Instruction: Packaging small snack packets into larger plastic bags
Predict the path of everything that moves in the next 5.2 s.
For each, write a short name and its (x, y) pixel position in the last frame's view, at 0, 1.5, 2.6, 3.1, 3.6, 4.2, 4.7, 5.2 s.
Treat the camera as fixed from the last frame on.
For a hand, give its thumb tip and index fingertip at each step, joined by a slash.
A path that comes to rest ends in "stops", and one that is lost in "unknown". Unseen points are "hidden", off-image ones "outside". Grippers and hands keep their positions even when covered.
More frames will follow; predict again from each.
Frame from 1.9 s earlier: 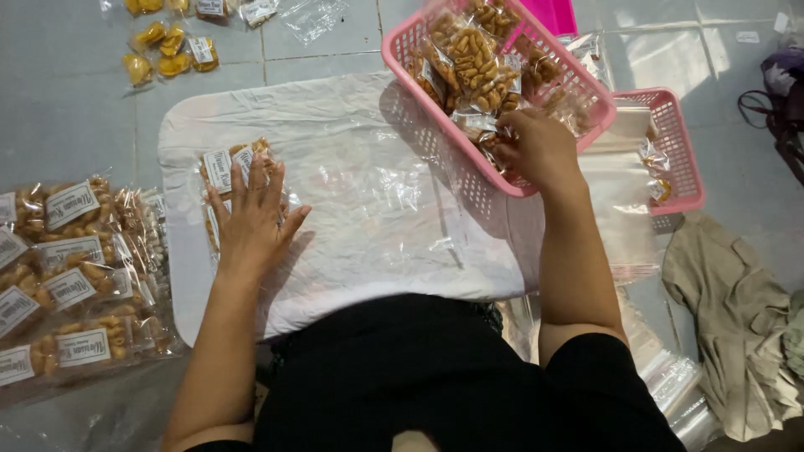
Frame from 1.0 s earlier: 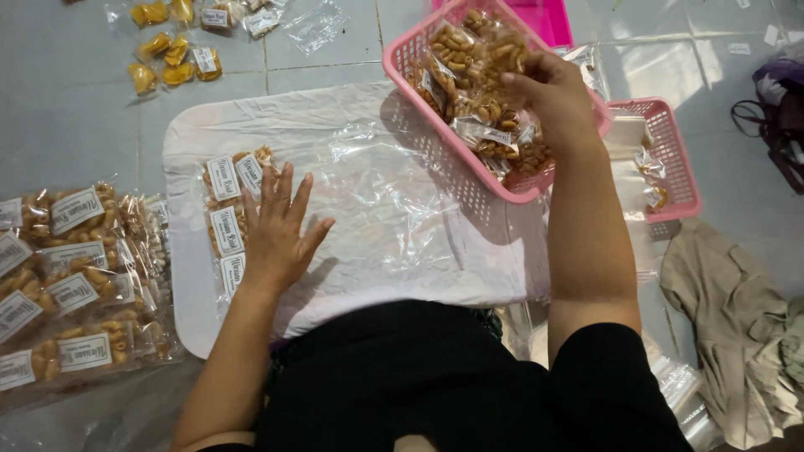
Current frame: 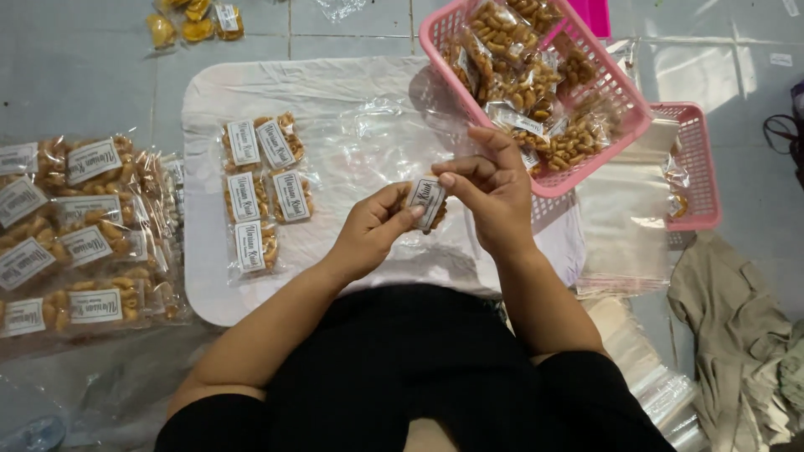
small labeled snack packet: (427, 203) (429, 219) (410, 250) (548, 196) (476, 163) (494, 177) (493, 198) (395, 209)
left hand: (418, 211)/(428, 188) (427, 227)/(406, 210) (430, 263)/(424, 244) (293, 185)/(284, 166) (289, 199)/(284, 169) stops
right hand: (445, 177)/(476, 128) (459, 217)/(448, 201) (430, 261)/(425, 241) (564, 215)/(562, 195) (497, 172)/(490, 158) (510, 196)/(507, 176) (506, 210)/(506, 197) (451, 215)/(420, 203)

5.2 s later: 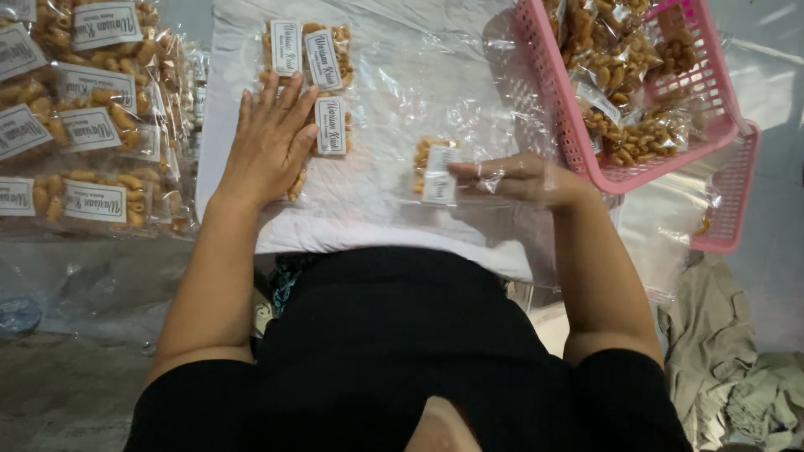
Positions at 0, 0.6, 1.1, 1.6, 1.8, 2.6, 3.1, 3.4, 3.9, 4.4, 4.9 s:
small labeled snack packet: (436, 171) (392, 167) (351, 165) (342, 175) (340, 174) (308, 183) (312, 181) (318, 181) (316, 182) (332, 189) (332, 189)
large clear plastic bag: (402, 128) (405, 127) (402, 130) (392, 137) (391, 138) (383, 141) (387, 151) (392, 150) (394, 148) (408, 146) (410, 147)
left hand: (314, 126)/(314, 88) (319, 127)/(318, 86) (320, 129)/(319, 88) (419, 221)/(421, 213) (424, 230)/(423, 221) (435, 232)/(432, 227) (445, 236)/(435, 234) (442, 238)/(434, 233) (442, 250)/(432, 224) (376, 141)/(364, 86) (374, 134)/(350, 79)
right hand: (495, 193)/(466, 172) (444, 178)/(409, 158) (413, 180)/(368, 165) (395, 189)/(363, 180) (379, 181)/(364, 179) (326, 191)/(311, 182) (333, 188)/(327, 179) (360, 170)/(331, 172) (357, 176)/(323, 176) (419, 201)/(389, 170) (636, 141)/(627, 114)

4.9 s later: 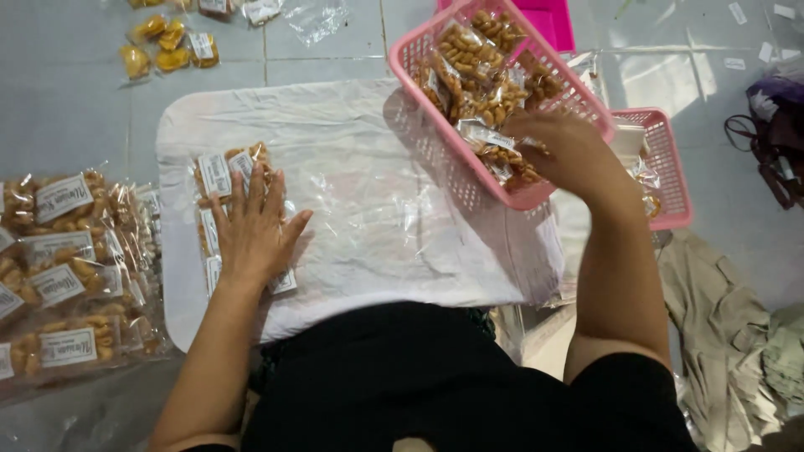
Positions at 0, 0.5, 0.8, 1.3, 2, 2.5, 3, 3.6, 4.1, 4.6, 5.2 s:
small labeled snack packet: hidden (519, 87) (499, 157) (433, 202) (410, 214) (397, 207) (398, 210) (392, 215) (396, 224) (406, 229) (410, 256)
left hand: (308, 214)/(279, 177) (304, 211)/(272, 173) (419, 230)/(403, 157) (433, 239)/(418, 190) (408, 233)/(404, 215) (396, 226)/(386, 207) (395, 227)/(387, 207) (398, 226)/(395, 206) (403, 239)/(401, 212) (404, 245)/(401, 212) (402, 245)/(413, 230)
right hand: (521, 152)/(504, 135) (521, 106)/(514, 78) (491, 174)/(501, 125) (438, 217)/(452, 181) (408, 227)/(422, 197) (398, 223)/(410, 186) (402, 229)/(405, 191) (407, 210)/(424, 158) (405, 187)/(399, 187) (429, 212)/(417, 197) (413, 218)/(406, 219)

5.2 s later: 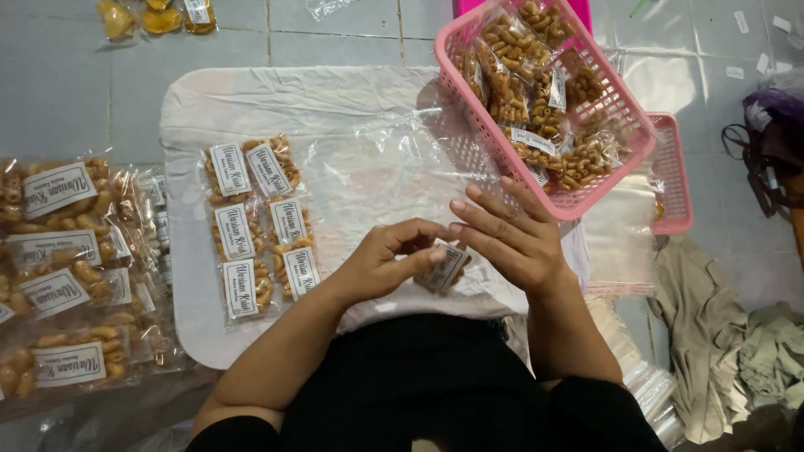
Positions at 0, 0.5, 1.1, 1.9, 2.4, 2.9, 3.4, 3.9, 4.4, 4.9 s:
small labeled snack packet: (442, 266) (447, 247) (444, 238) (420, 215) (426, 215) (431, 211) (569, 113) (541, 130) stops
small clear packet of brown snacks: (509, 40) (509, 40) (509, 40) (509, 40) (509, 40) (509, 40) (509, 40) (509, 40) (540, 37) (420, 206)
left hand: (436, 256)/(447, 239) (438, 261)/(441, 221) (430, 249)/(435, 220) (405, 231)/(392, 186) (419, 227)/(398, 181) (429, 230)/(410, 182) (419, 217)/(405, 180) (415, 222)/(414, 198) (413, 226)/(413, 204) (417, 220)/(405, 203)
right hand: (464, 234)/(452, 232) (468, 215)/(458, 207) (462, 229)/(449, 215) (599, 289)/(598, 297) (436, 231)/(460, 171) (432, 223)/(450, 173) (573, 119)/(618, 86) (534, 59)/(546, 52) (542, 73)/(551, 51) (423, 233)/(442, 195)

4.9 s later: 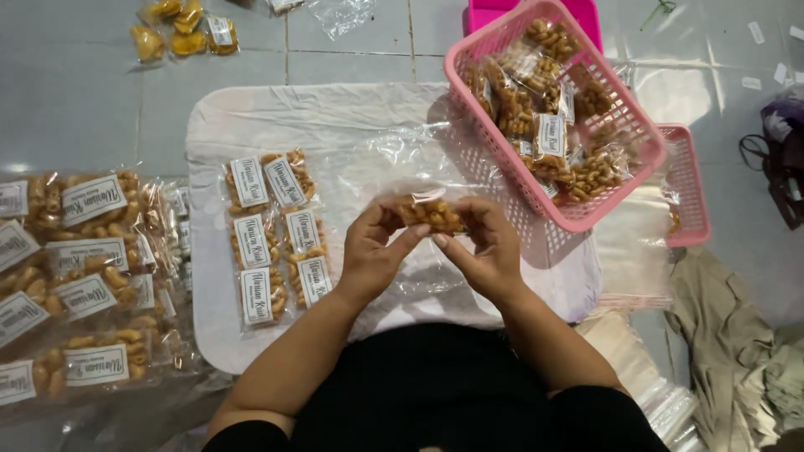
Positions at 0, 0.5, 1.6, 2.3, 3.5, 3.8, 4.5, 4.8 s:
small clear packet of brown snacks: (431, 215) (426, 216) (428, 227) (422, 229) (426, 234) (427, 234) (426, 244) (421, 242)
left hand: (428, 229)/(416, 212) (438, 235)/(428, 208) (436, 240)/(424, 207) (437, 235)/(430, 213) (441, 241)/(434, 221) (438, 243)/(430, 218) (451, 250)/(445, 227) (439, 249)/(429, 230)
right hand: (434, 241)/(452, 204) (429, 241)/(444, 207) (426, 246)/(431, 222) (425, 254)/(435, 221) (422, 259)/(429, 230) (432, 259)/(441, 229) (431, 258)/(442, 239) (425, 262)/(434, 239)

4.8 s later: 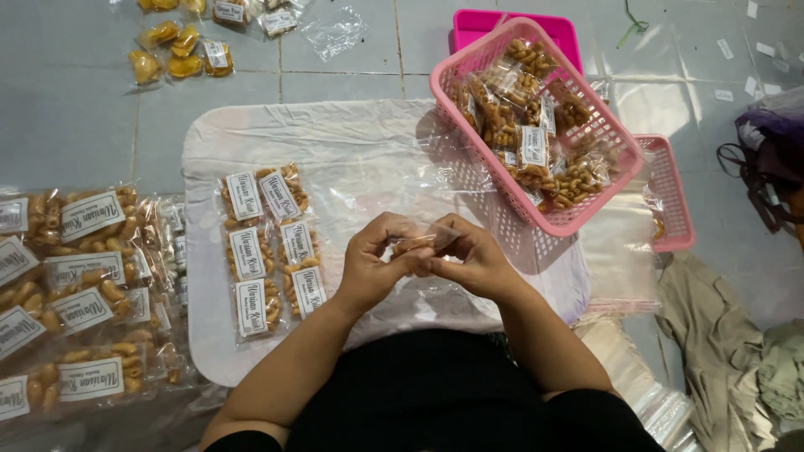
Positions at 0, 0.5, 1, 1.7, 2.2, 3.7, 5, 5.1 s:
left hand: (431, 253)/(421, 235) (422, 252)/(412, 243) (429, 255)/(418, 244) (429, 253)/(419, 231) (440, 263)/(427, 228) (446, 275)/(437, 251) (423, 259)/(429, 240) (423, 261)/(427, 240)
right hand: (418, 267)/(426, 244) (409, 284)/(414, 242) (414, 286)/(410, 241) (418, 287)/(411, 224) (421, 282)/(416, 218) (428, 250)/(424, 237) (497, 199)/(516, 147) (498, 200)/(514, 151)

